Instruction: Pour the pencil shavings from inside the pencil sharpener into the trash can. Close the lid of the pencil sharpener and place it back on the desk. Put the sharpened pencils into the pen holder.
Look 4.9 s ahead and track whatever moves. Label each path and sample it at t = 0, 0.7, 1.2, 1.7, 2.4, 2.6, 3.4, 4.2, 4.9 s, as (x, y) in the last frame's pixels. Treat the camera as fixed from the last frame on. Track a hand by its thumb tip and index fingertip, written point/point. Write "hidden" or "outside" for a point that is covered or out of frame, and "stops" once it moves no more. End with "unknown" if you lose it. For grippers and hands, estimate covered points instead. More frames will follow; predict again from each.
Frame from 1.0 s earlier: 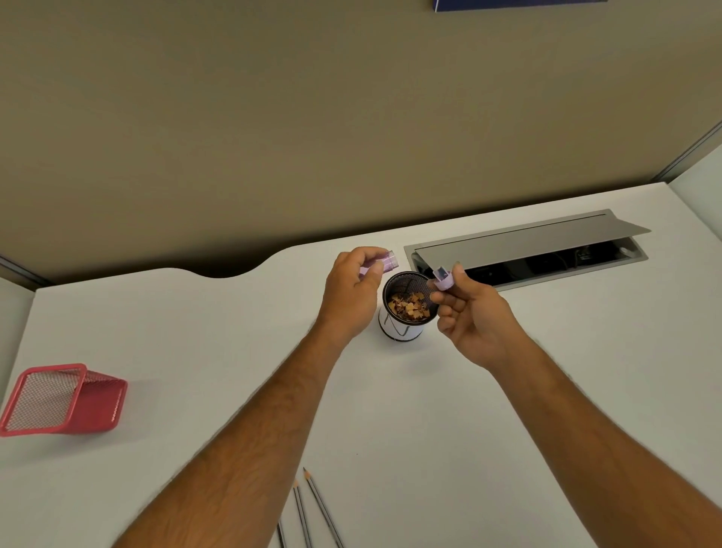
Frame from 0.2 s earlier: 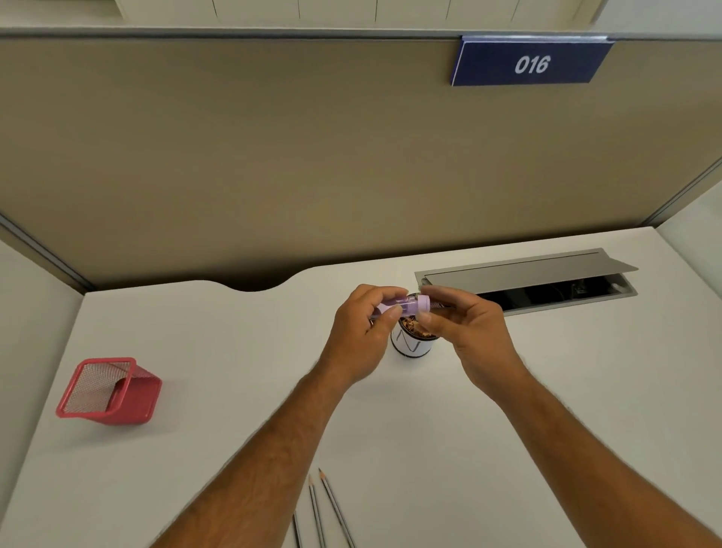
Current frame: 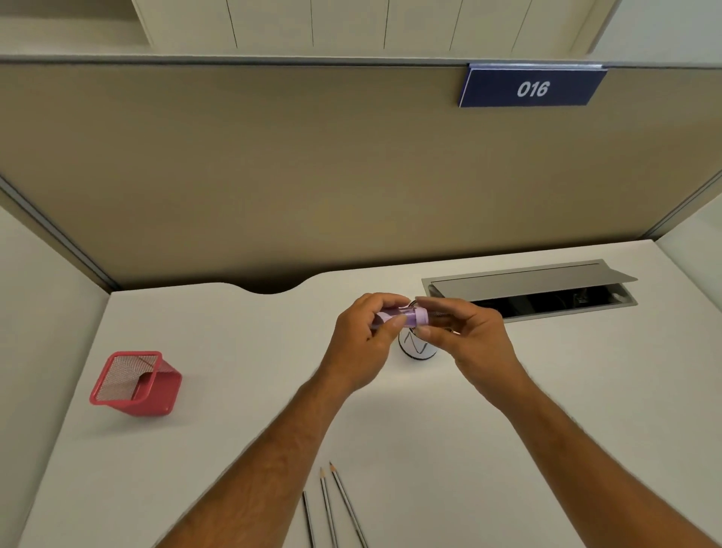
purple pencil sharpener body: (397, 318) (369, 335) (364, 339) (362, 335) (362, 412) (388, 433) (392, 455) stops
lilac pencil sharpener lid: (422, 316) (397, 335) (392, 341) (386, 333) (379, 429) (401, 454) (404, 477) stops
dark gray pencil: (308, 520) (308, 520) (308, 520) (308, 520) (308, 520) (308, 520) (308, 520) (312, 547) (250, 497)
silver striped pencil: (328, 508) (328, 508) (328, 508) (328, 508) (328, 508) (328, 508) (328, 508) (335, 538) (301, 484)
left hand: (401, 314)/(407, 299) (380, 343)/(378, 321) (376, 347)/(374, 322) (367, 344)/(365, 321) (352, 420)/(340, 372) (302, 458)/(283, 422) (244, 536)/(203, 491) (309, 505)/(291, 519) (252, 472)/(242, 478)
right hand: (420, 331)/(417, 301) (394, 347)/(391, 316) (392, 351)/(385, 323) (385, 350)/(379, 317) (368, 439)/(382, 431) (389, 457)/(403, 461) (388, 482)/(410, 472) (319, 529)/(334, 533) (292, 486)/(305, 491)

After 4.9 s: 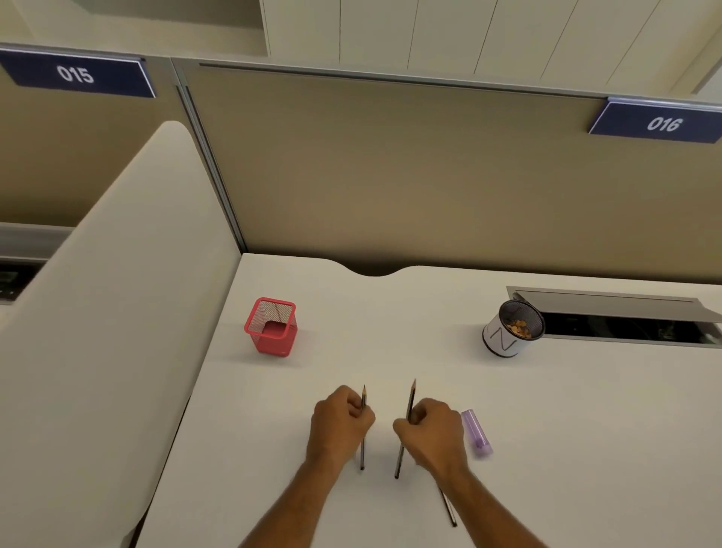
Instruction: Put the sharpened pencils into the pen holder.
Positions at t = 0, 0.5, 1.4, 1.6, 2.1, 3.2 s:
dark gray pencil: (363, 429) (249, 297) (264, 328) stops
silver striped pencil: (405, 429) (318, 327) (280, 328) stops
silver striped pencil: (446, 505) (446, 505) (446, 505) (446, 505) (446, 505) (322, 310)
left hand: (369, 409)/(362, 411) (265, 296)/(255, 296) (274, 335)/(269, 325) (272, 341)/(268, 324) (301, 399)/(290, 381) (335, 433)/(300, 400)
right hand: (401, 428)/(411, 434) (322, 330)/(320, 325) (279, 331)/(282, 326) (288, 333)/(288, 323) (398, 408)/(407, 402) (340, 316)/(341, 311)

